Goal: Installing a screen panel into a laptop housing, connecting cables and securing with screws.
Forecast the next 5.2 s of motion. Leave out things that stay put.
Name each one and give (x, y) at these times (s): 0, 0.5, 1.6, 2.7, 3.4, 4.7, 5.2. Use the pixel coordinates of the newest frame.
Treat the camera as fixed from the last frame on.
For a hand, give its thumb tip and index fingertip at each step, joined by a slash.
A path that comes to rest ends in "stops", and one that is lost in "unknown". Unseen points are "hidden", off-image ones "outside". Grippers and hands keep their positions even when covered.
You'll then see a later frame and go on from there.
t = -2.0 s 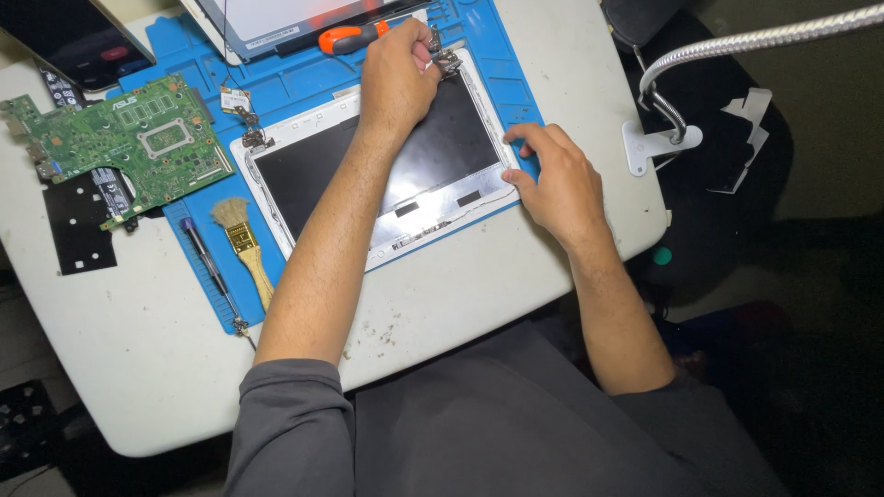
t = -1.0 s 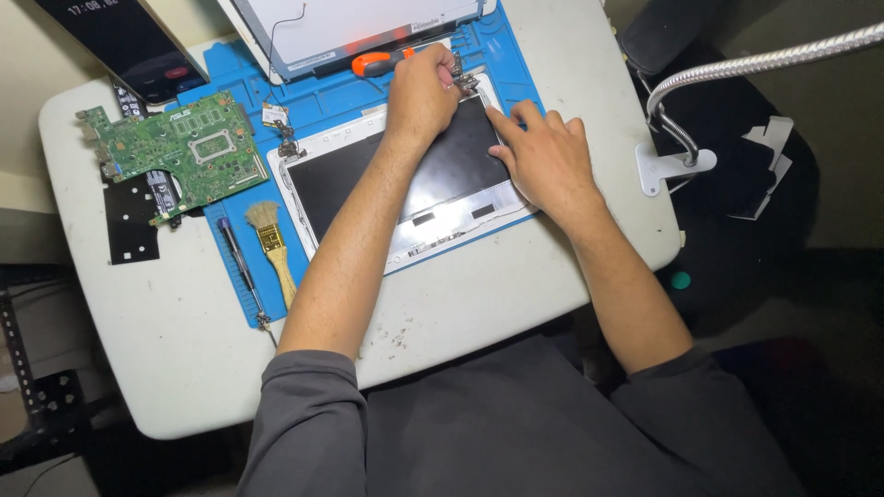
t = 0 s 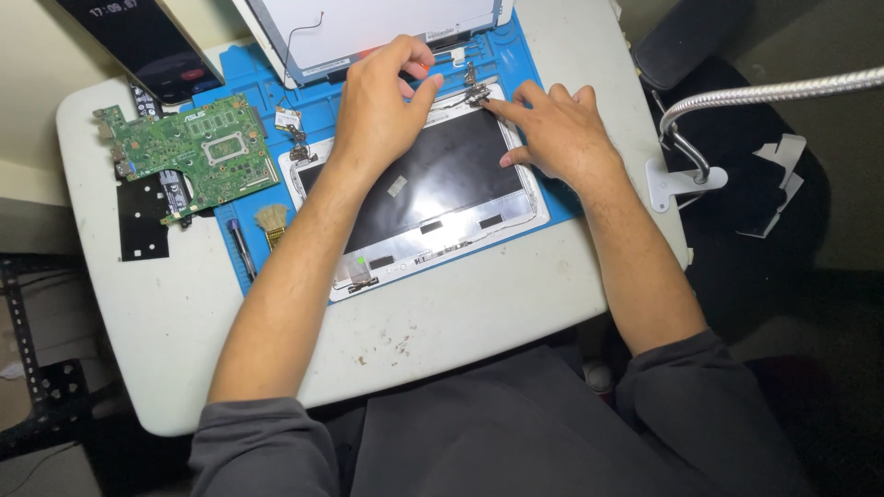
black precision screwdriver with blue cap: (247, 260) (247, 260) (247, 260) (253, 179) (273, 182) (362, 228) (355, 229)
left hand: (434, 79)/(432, 69) (250, 286)/(237, 270) (268, 311)/(245, 333) (222, 154)/(240, 172) (250, 172)/(256, 175) (342, 234)/(329, 241) (325, 229)/(315, 234)
right hand: (501, 160)/(487, 102) (503, 162)/(485, 109) (477, 155)/(481, 108) (559, 185)/(566, 168) (560, 183)/(590, 181) (515, 184)/(517, 170) (498, 211)/(563, 172)

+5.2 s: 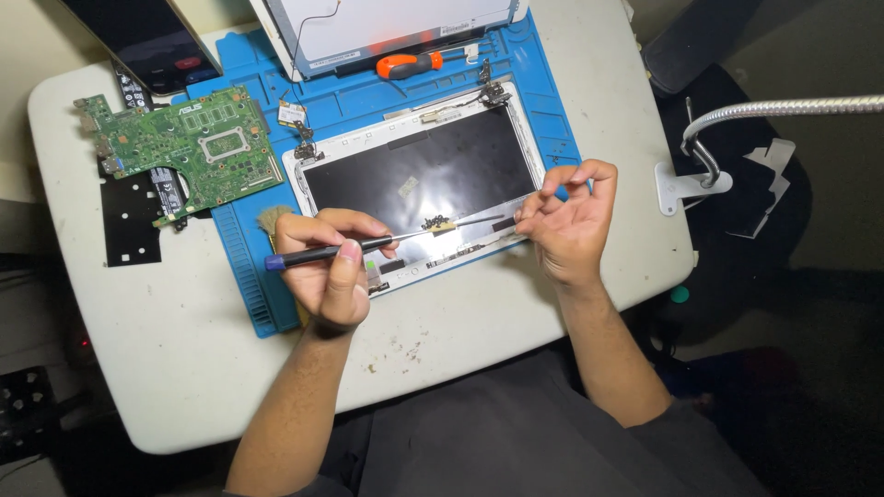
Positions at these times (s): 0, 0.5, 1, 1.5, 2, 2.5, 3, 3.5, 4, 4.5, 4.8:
black precision screwdriver with blue cap: (381, 242) (386, 245) (393, 241) (446, 208) (581, 157) (589, 143) (590, 146) (592, 152) (603, 159) (617, 162) (599, 167)
left hand: (347, 241)/(335, 245) (359, 241)/(344, 244) (378, 239)/(357, 235) (440, 203)/(425, 197) (584, 167)/(588, 156) (592, 153)/(594, 144) (591, 155)/(596, 145) (588, 161)/(600, 146) (606, 178)/(625, 145) (600, 180)/(643, 150) (607, 179)/(622, 157)
right hand: (516, 219)/(582, 180) (512, 232)/(581, 201) (506, 231)/(561, 198) (503, 226)/(540, 184) (553, 217)/(594, 176) (555, 200)/(599, 164) (553, 193)/(597, 160) (552, 196)/(595, 160) (588, 172)/(608, 159) (588, 170)/(620, 152) (580, 181)/(611, 156)

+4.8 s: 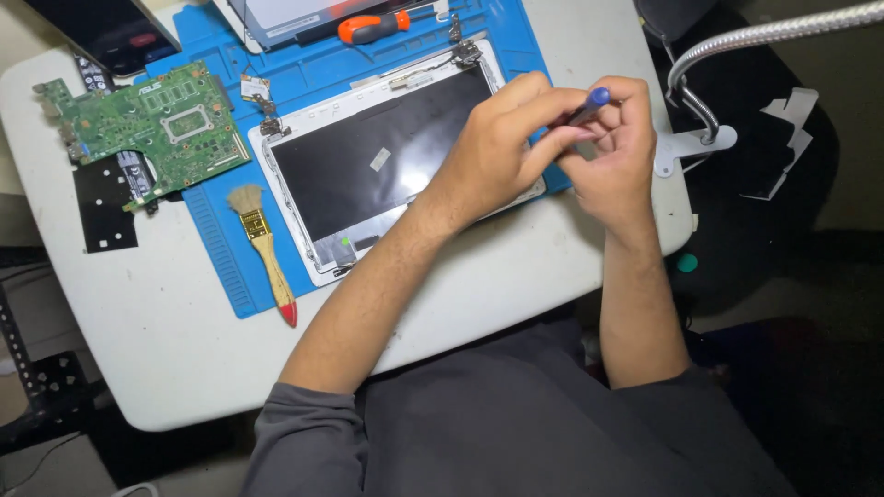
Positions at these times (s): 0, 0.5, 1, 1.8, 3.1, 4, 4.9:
black precision screwdriver with blue cap: (573, 117) (579, 113) (576, 113) (482, 44) (492, 74) (520, 85) outside
left hand: (579, 129)/(594, 102) (586, 128)/(588, 106) (582, 123)/(589, 109) (497, 45)/(497, 50) (483, 50)/(480, 47) (524, 75)/(525, 66) (539, 9)/outside
right hand: (559, 136)/(588, 104) (564, 139)/(594, 106) (557, 130)/(603, 115) (551, 157)/(563, 144) (582, 145)/(599, 142) (574, 137)/(593, 139) (514, 106)/(550, 80)

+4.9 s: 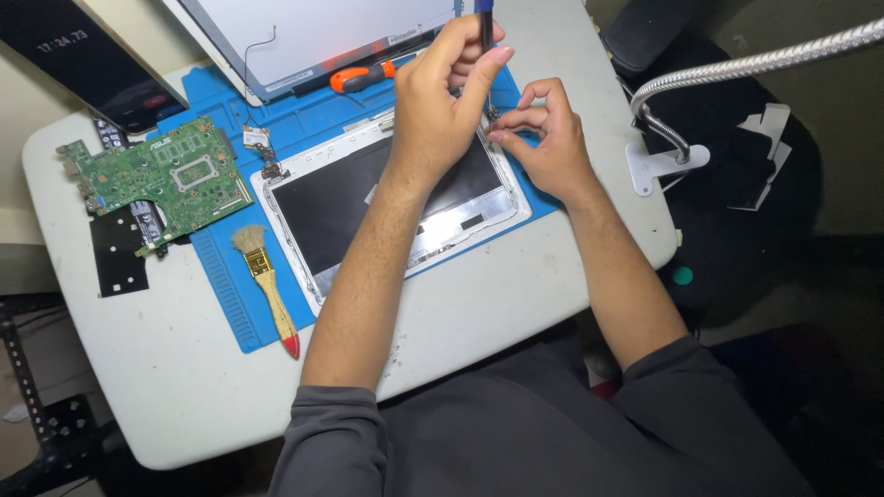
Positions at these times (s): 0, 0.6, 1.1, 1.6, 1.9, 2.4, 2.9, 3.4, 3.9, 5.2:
black precision screwdriver with blue cap: (486, 44) (494, 55) (497, 58) (508, 74) (518, 88) (518, 85) (523, 82) stops
left hand: (502, 52)/(501, 42) (508, 61)/(507, 60) (510, 63)/(508, 65) (516, 76)/(522, 77) (509, 90)/(531, 59) (522, 92)/(524, 92) (538, 88)/(534, 71) (536, 95)/(530, 58) (521, 89)/(538, 74) (524, 81)/(527, 79)
right hand: (494, 134)/(524, 109) (491, 135)/(526, 113) (490, 136)/(525, 113) (489, 148)/(517, 107) (510, 105)/(509, 72) (500, 105)/(528, 75) (508, 98)/(544, 84) (507, 98)/(541, 82) (500, 100)/(540, 76) (497, 101)/(536, 82)

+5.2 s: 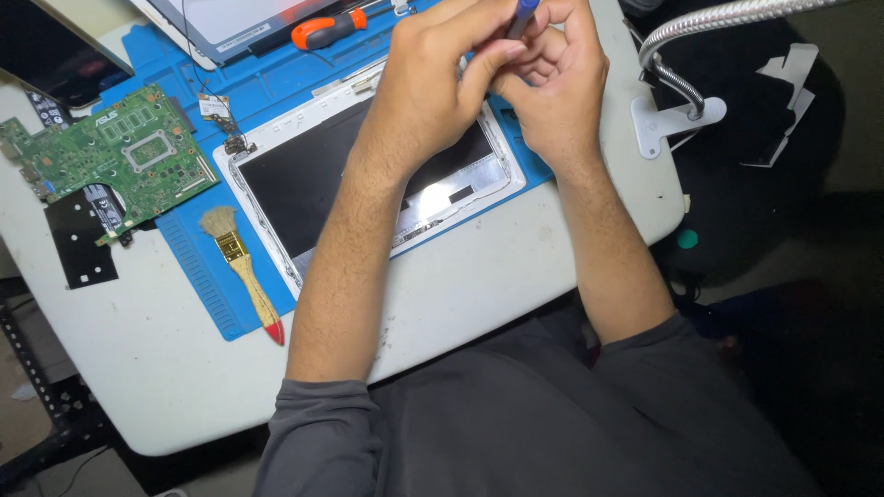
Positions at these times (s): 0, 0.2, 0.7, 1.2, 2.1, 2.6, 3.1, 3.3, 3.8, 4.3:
black precision screwdriver with blue cap: (514, 30) (493, 26) (349, 79) (352, 95) (344, 95) (361, 97) (374, 104) (377, 103) (359, 86) outside
left hand: (512, 38)/(515, 36) (495, 27)/outside (312, 47)/(306, 35) (319, 68)/(313, 54) (305, 69)/(299, 54) (293, 83)/(294, 82) (318, 88)/(312, 90) (324, 92)/(316, 91) (316, 71)/(308, 60) outside
right hand: (484, 62)/(529, 37) (510, 57)/(538, 28) (526, 150)/(524, 144) (528, 149)/(522, 143) (538, 133)/(537, 131) (522, 119)/(542, 121) (519, 115)/(531, 119) (521, 114)/(539, 118) (495, 101)/(524, 86) (457, 57)/(482, 24)

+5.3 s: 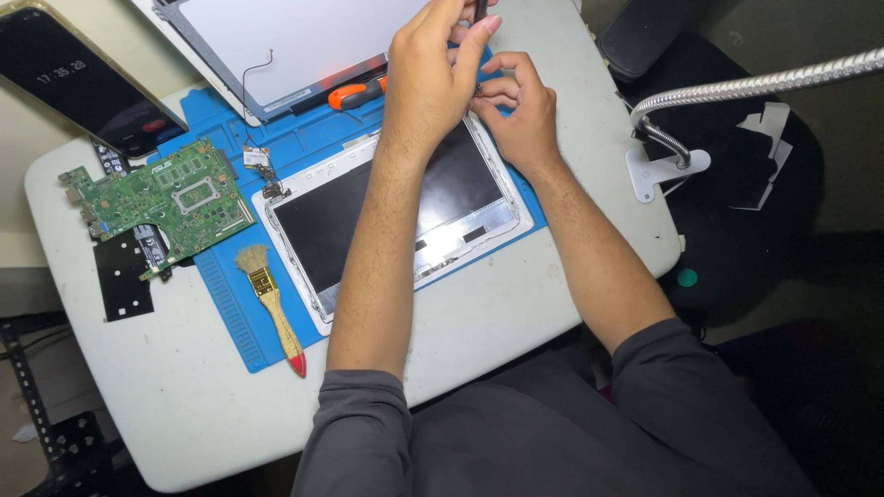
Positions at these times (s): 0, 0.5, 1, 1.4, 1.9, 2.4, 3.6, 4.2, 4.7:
black precision screwdriver with blue cap: (479, 17) (477, 19) (493, 38) (492, 36) (490, 34) hidden hidden hidden hidden
left hand: (488, 19)/(483, 21) (486, 22)/(489, 12) (476, 47)/outside (494, 28)/(490, 12) (499, 30)/(493, 21) (505, 27)/(506, 7) outside outside/(412, 21) outside/(341, 33)
right hand: (466, 100)/(485, 73) (466, 102)/(483, 75) (480, 75)/(468, 71) (479, 71)/(494, 73) (482, 61)/(491, 59) (489, 60)/(503, 69) (540, 182)/(532, 178) (534, 186)/(528, 187) (529, 169)/(531, 166)

